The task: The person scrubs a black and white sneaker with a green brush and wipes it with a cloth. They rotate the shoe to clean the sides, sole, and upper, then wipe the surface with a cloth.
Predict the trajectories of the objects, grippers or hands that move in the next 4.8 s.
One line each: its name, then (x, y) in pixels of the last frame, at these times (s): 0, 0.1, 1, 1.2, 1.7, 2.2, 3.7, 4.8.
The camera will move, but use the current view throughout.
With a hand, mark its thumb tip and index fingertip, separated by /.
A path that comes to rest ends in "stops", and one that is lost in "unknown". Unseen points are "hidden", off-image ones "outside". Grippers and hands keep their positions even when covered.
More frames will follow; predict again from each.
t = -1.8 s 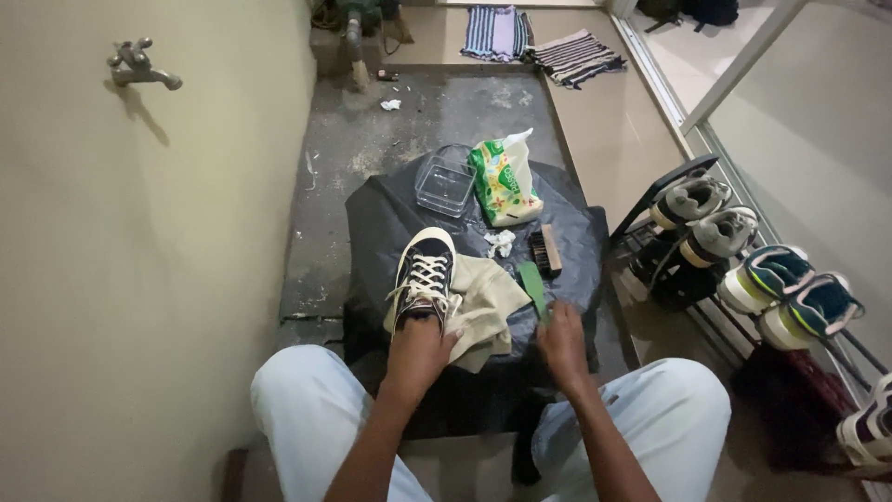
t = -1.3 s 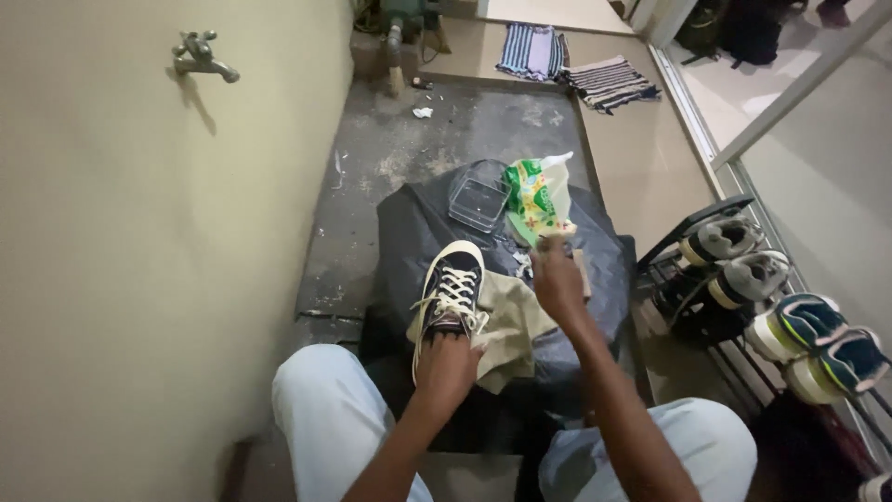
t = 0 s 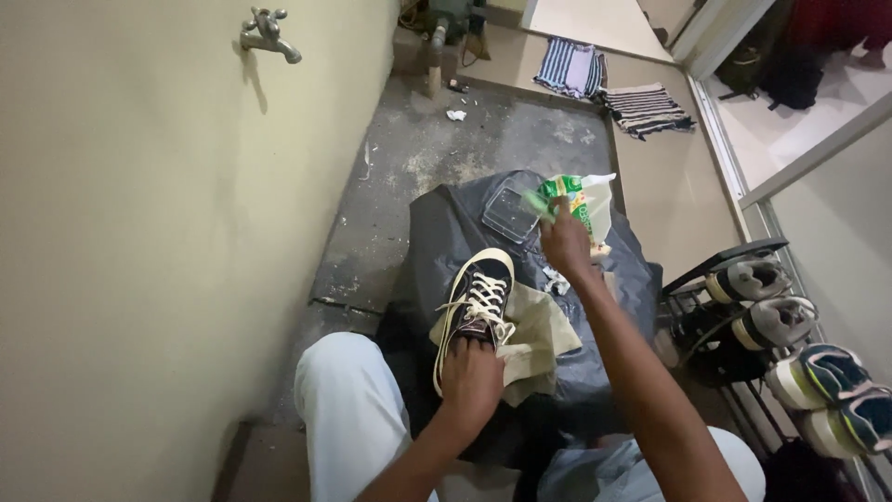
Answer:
black and white sneaker: (477, 307) (477, 305) (490, 318) (509, 320) (518, 316) (510, 312) (502, 307) (533, 336)
green scrub brush: (539, 206) (535, 217) (554, 297) (578, 286) (524, 362) (516, 396) (501, 378) (534, 415)
left hand: (504, 361)/(486, 351) (505, 360)/(488, 345) (482, 345)/(481, 339) (499, 355)/(486, 336) (489, 361)/(492, 347) (477, 349)/(480, 328) (469, 336)/(476, 307) (499, 356)/(505, 325)
right hand: (543, 216)/(549, 204) (547, 222)/(543, 216) (573, 334)/(565, 307) (588, 322)/(590, 292) (548, 395)/(548, 380) (542, 416)/(538, 403) (535, 409)/(527, 392) (564, 442)/(564, 429)

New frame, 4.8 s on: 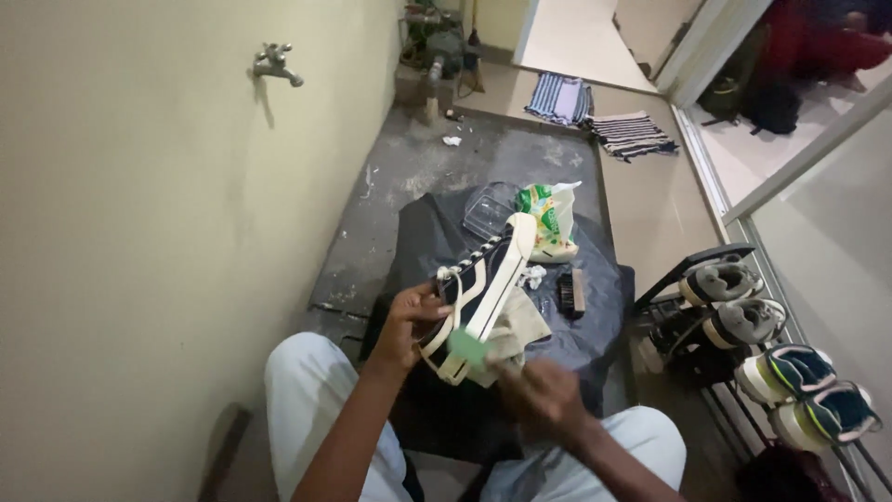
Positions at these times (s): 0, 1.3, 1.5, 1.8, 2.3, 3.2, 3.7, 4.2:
black and white sneaker: (481, 296) (492, 322) (507, 327) (512, 329) (493, 316) (491, 286) (500, 277) (505, 275)
green scrub brush: (471, 349) (537, 323) (547, 334) (548, 341) (531, 330) (523, 330) (524, 314) (537, 304)
left hand: (451, 310)/(459, 288) (497, 280)/(502, 280) (525, 325)/(514, 281) (514, 347)/(535, 285) (514, 289)/(520, 282) (500, 263)/(508, 248) (505, 249)/(492, 252) (504, 242)/(494, 264)
right hand: (502, 379)/(496, 361) (542, 367)/(546, 344) (552, 373)/(557, 360) (554, 378)/(557, 361) (538, 361)/(539, 347) (527, 357)/(534, 340) (522, 339)/(532, 321) (531, 341)/(545, 320)

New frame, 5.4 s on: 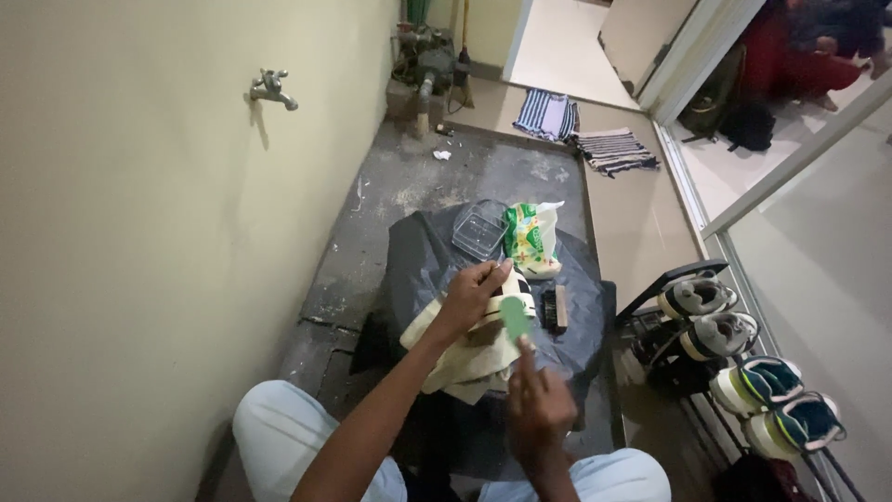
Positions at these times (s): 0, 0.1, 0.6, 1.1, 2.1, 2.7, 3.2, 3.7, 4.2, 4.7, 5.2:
black and white sneaker: (505, 296) (514, 299) (512, 304) (511, 304) (492, 327) (496, 324) (486, 326) stops
green scrub brush: (516, 321) (512, 323) (546, 328) (589, 294) (491, 363) (512, 346) (511, 340) (518, 330) (486, 345) (469, 359) (480, 354)
left hand: (508, 266)/(491, 288) (518, 266)/(493, 289) (558, 237)/(526, 269) (563, 215)/(528, 249) (532, 280)/(519, 275) (473, 379)/(472, 334) (457, 363)/(460, 333) (459, 371)/(460, 331) (454, 369)/(455, 331) stops
right hand: (517, 365)/(525, 345) (519, 367)/(524, 344) (561, 366)/(564, 353) (591, 336)/(603, 321) (512, 395)/(504, 379) (524, 383)/(523, 362) (519, 374)/(520, 364) (526, 365)/(527, 340) (500, 385)/(494, 367) (486, 398)/(478, 372) (499, 393)/(490, 369)

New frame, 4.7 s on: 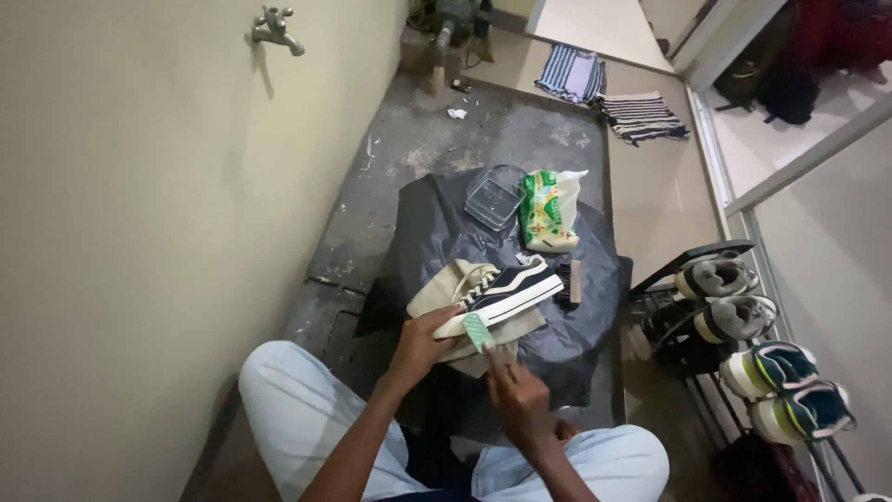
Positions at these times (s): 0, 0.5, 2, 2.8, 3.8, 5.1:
black and white sneaker: (499, 297) (498, 296) (496, 297) (513, 314) (494, 314) (494, 310)
green scrub brush: (478, 333) (489, 328) (502, 318) (558, 365) (550, 346) (533, 342)
left hand: (466, 341)/(464, 307) (462, 341)/(462, 304) (465, 343)/(460, 308) (491, 372)/(505, 319) (494, 357)/(484, 310) (491, 351)/(486, 305)
right hand: (493, 373)/(488, 347) (507, 368)/(499, 344) (511, 360)/(508, 336) (565, 416)/(572, 387) (558, 392)/(566, 365) (543, 394)/(556, 362)

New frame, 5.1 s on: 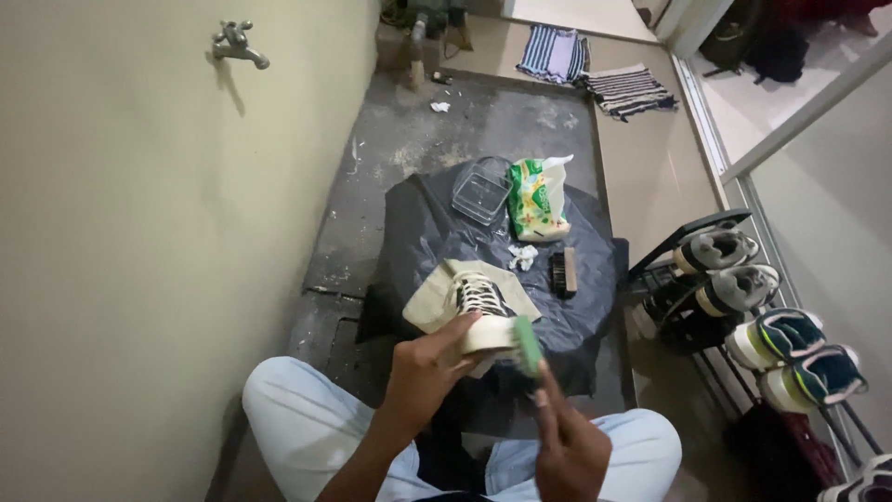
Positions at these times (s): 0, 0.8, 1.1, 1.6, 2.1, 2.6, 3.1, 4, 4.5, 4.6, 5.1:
black and white sneaker: (484, 317) (482, 312) (487, 310) (471, 300) (468, 283) (460, 294) (472, 293) (475, 308) (472, 306) (471, 306) (467, 294)
green scrub brush: (527, 346) (510, 301) (510, 342) (488, 304) (486, 332) (454, 252) (531, 333) (487, 197) (487, 197) (487, 201) (498, 189)
left hand: (485, 359)/(474, 313) (462, 304)/(486, 277) (461, 310)/(488, 287) (458, 287)/(474, 269) (443, 267)/(455, 246) (457, 284)/(472, 266) (438, 286)/(457, 259) (496, 346)/(455, 285) (490, 338)/(450, 282) (490, 338)/(449, 282) (488, 321)/(445, 270)
right hand: (541, 398)/(552, 364) (518, 354)/(524, 323) (522, 384)/(523, 358) (505, 353)/(502, 324) (497, 373)/(496, 347) (460, 302)/(468, 265) (548, 378)/(541, 346) (490, 205)/(489, 200) (495, 207)/(491, 200) (495, 208)/(493, 203) (502, 200)/(500, 197)

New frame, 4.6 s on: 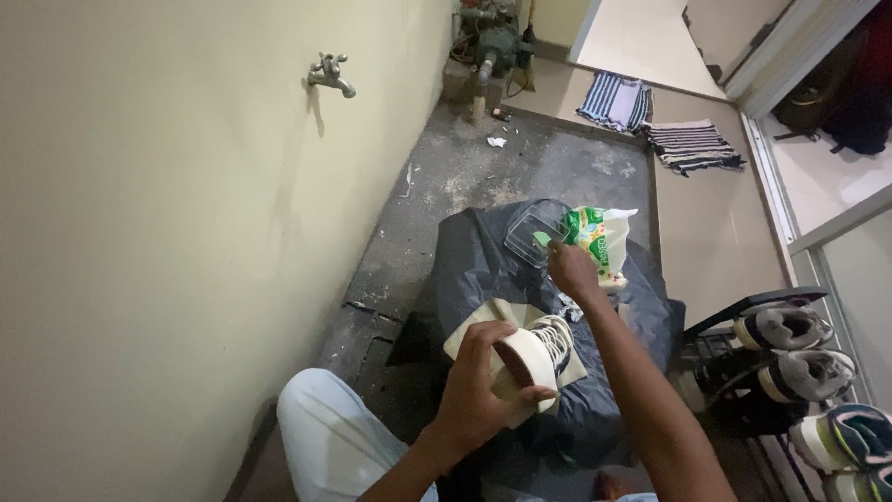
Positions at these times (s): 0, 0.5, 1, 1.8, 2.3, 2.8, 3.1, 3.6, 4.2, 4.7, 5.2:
black and white sneaker: (532, 357) (529, 345) (543, 346) (565, 354) (547, 349) (550, 352) (550, 365) (545, 338) (540, 341) (555, 378) (528, 353)
green scrub brush: (544, 241) (558, 232) (592, 316) (594, 368) (575, 325) (585, 353) (568, 303) (573, 370) (561, 298) (602, 372) (600, 399)
left hand: (550, 395)/(512, 328) (549, 376)/(509, 316) (563, 395)/(518, 305) (592, 402)/(553, 303) (575, 393)/(537, 301) (576, 396)/(540, 299) (585, 409)/(553, 309) (564, 380)/(533, 289) (568, 387)/(533, 292) (549, 385)/(554, 337) (540, 382)/(555, 348)
right hand: (552, 250)/(549, 244) (562, 243)/(559, 240) (611, 371)/(613, 335) (600, 424)/(609, 393) (587, 379)/(590, 346) (587, 405)/(595, 379) (580, 354)/(575, 322) (578, 427)/(584, 398) (574, 349)/(577, 312) (623, 430)/(617, 390) (635, 439)/(621, 411)

